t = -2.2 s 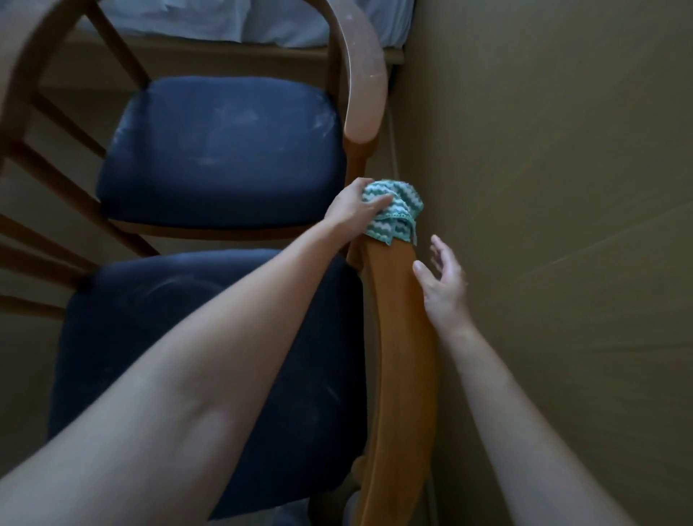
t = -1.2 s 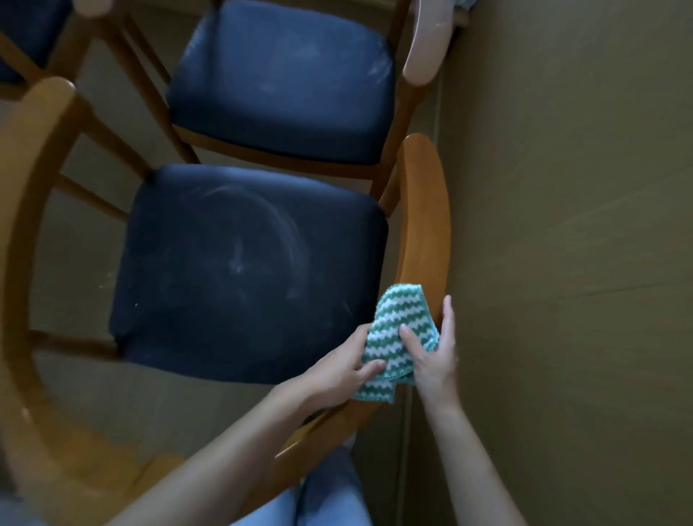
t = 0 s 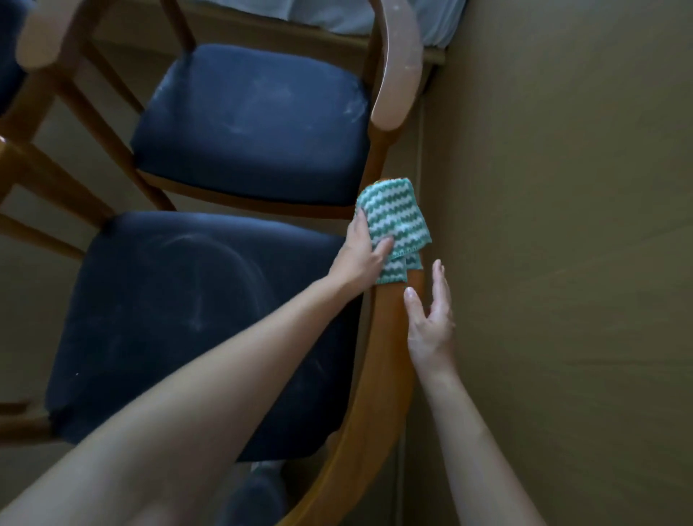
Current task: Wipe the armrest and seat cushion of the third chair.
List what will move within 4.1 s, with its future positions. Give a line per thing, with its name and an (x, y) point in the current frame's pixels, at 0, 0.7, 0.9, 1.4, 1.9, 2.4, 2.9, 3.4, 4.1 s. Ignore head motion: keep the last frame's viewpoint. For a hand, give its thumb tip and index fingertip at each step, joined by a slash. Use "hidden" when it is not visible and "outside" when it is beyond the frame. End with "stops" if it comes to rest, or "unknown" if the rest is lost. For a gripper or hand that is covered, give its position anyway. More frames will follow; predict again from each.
green and white striped cloth: (394, 228) (399, 259) (395, 343) (368, 455) (359, 447) (327, 423) (181, 456) (57, 493) (1, 408)
left hand: (392, 235)/(365, 202) (386, 270)/(380, 237) (384, 364)/(373, 311) outside/(342, 410) (343, 415)/(328, 407) (313, 406)/(307, 385) (109, 418)/(33, 453) outside/(1, 338) outside
right hand: (408, 286)/(438, 260) (414, 307)/(444, 287) (409, 350)/(435, 323) (398, 461)/(417, 419) (384, 443)/(390, 448) (367, 448)/(370, 435) (338, 406)/(282, 386) (237, 450)/(152, 410) unknown

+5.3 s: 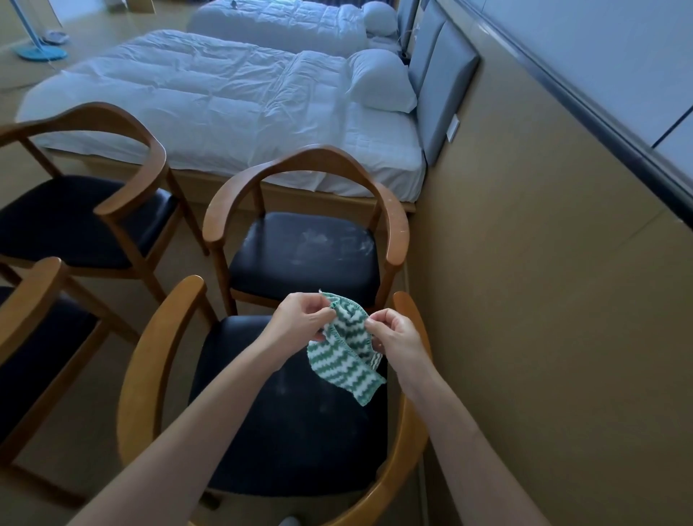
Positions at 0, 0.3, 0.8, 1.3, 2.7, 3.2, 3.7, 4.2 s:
green and white striped cloth: (345, 347) (349, 350) (364, 344) (345, 340) (240, 329) (206, 322) (246, 299) (239, 320)
left hand: (329, 314)/(334, 322) (318, 309)/(324, 298) (366, 324)/(377, 309) (314, 311)/(332, 321) (226, 303)/(227, 311) (188, 285)/(193, 282) (204, 312)/(208, 278) (200, 306)/(198, 275)
right hand: (361, 320)/(359, 326) (383, 313)/(379, 319) (365, 308)/(370, 308) (369, 306)/(366, 297) (263, 314)/(267, 315) (220, 302)/(217, 302) (247, 309)/(252, 296) (214, 331)/(223, 312)

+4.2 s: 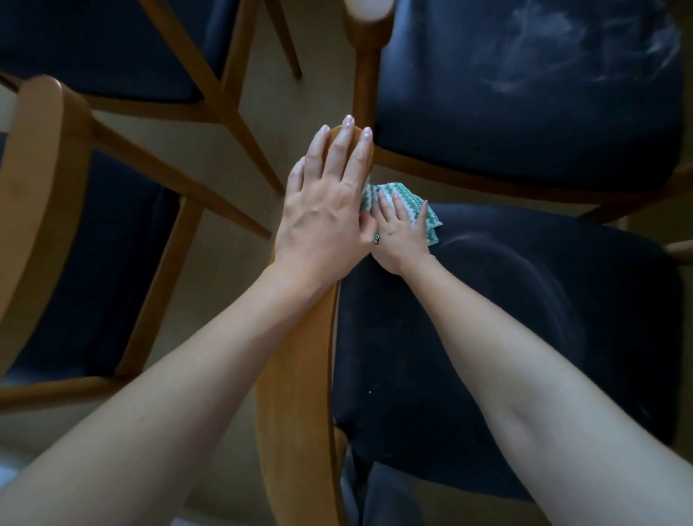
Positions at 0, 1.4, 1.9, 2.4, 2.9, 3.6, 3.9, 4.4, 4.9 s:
green and white striped cloth: (403, 212) (427, 359) (452, 206) (399, 289) (396, 421) (405, 456) (419, 438) (429, 213) (371, 339)
left hand: (366, 204)/(360, 125) (361, 260)/(354, 177) (386, 202)/(386, 118) (381, 195)/(386, 127) (375, 198)/(381, 131) (364, 326)/(356, 254) (363, 323)/(352, 251) (369, 273)/(363, 204) (362, 331)/(356, 258)
right hand: (362, 230)/(371, 194) (455, 336)/(437, 340) (419, 194)/(430, 185) (372, 321)/(370, 285) (374, 462)/(362, 435) (381, 491)/(378, 454) (432, 427)/(415, 436) (399, 220)/(410, 196) (337, 383)/(328, 355)

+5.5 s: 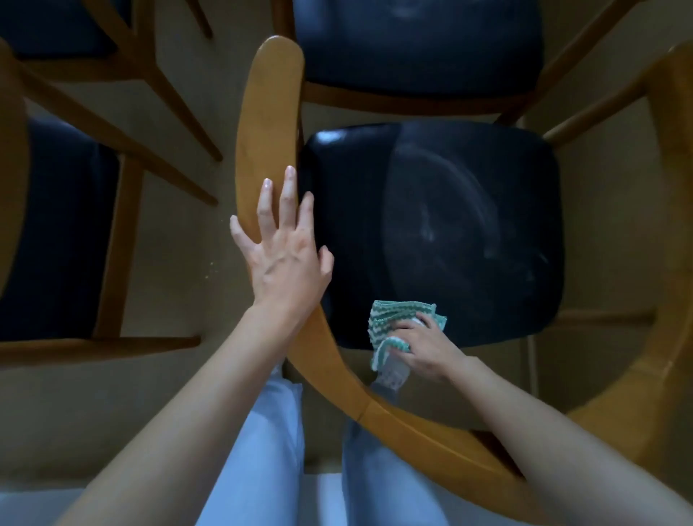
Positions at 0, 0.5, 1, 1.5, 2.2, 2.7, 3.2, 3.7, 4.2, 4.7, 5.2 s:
green and white striped cloth: (402, 329) (474, 90) (412, 151) (400, 310) (492, 140) (454, 130) (431, 306) (451, 339) (529, 172) (488, 129) (446, 264)
left hand: (324, 244)/(307, 185) (325, 158)/(306, 96) (322, 161)/(307, 106) (330, 200)/(325, 149) (396, 222)/(384, 180) (393, 217)/(383, 180) (412, 258)/(404, 223) (422, 268)/(414, 230) (421, 240)/(414, 203) (418, 209)/(418, 173) (402, 235)/(393, 198)
right hand: (385, 343)/(383, 335) (481, 84)/(483, 88) (384, 173)/(381, 148) (380, 354)/(367, 329) (515, 127)/(500, 134) (432, 146)/(430, 122) (420, 346)/(404, 325) (466, 376)/(441, 362) (558, 154)/(544, 158) (464, 133)/(465, 115) (442, 302)/(420, 281)

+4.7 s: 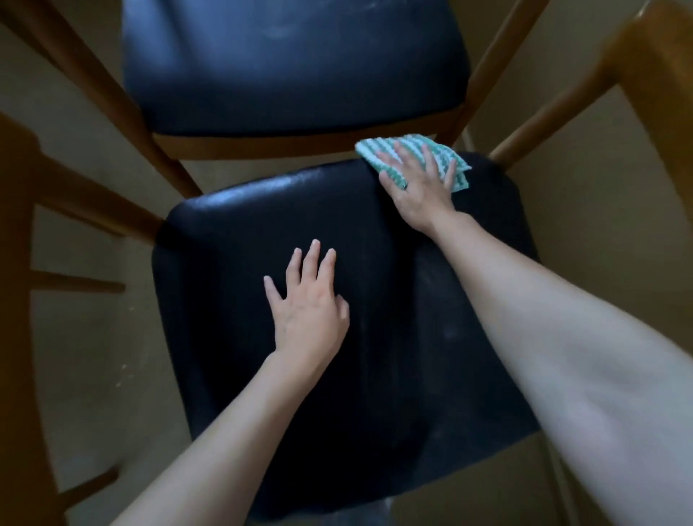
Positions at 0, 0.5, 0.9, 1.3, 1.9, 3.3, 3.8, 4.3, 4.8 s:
green and white striped cloth: (415, 162) (388, 370) (469, 462) (514, 384) (480, 76) (474, 441) (530, 402) (469, 154) (520, 266)
left hand: (336, 290)/(327, 238) (312, 341)/(292, 284) (380, 394)/(358, 329) (508, 397)/(456, 315) (456, 93)/(452, 60) (495, 506)/(518, 441) (520, 396)/(530, 355) (507, 158)/(491, 141) (551, 298)/(561, 258)
right hand: (383, 171)/(382, 147) (388, 447)/(357, 398) (476, 520)/(454, 484) (544, 375)/(515, 387) (662, 240)/outside outside outside outside outside

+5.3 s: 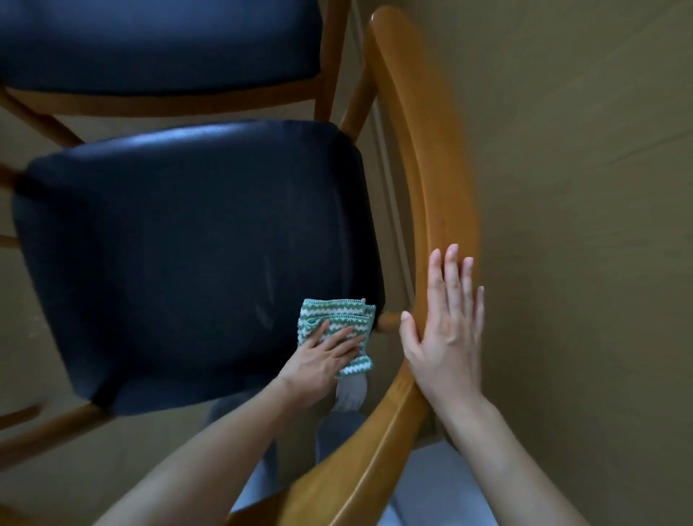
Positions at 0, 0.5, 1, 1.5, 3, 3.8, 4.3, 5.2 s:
green and white striped cloth: (337, 334) (330, 340) (316, 103) (332, 169) (294, 143) (317, 222) (307, 343) (245, 111)
left hand: (342, 365)/(366, 337) (344, 351)/(348, 342) (327, 103)/(321, 81) (364, 192)/(370, 173) (289, 137)/(293, 133) (341, 255)/(354, 226) (295, 382)/(329, 366) (255, 117)/(249, 103)
right hand: (408, 310)/(441, 250) (411, 302)/(457, 247) (414, 215)/(437, 154) (416, 216)/(438, 154) (410, 232)/(445, 167) (415, 224)/(437, 162) (410, 219)/(437, 161) (406, 219)/(437, 163)

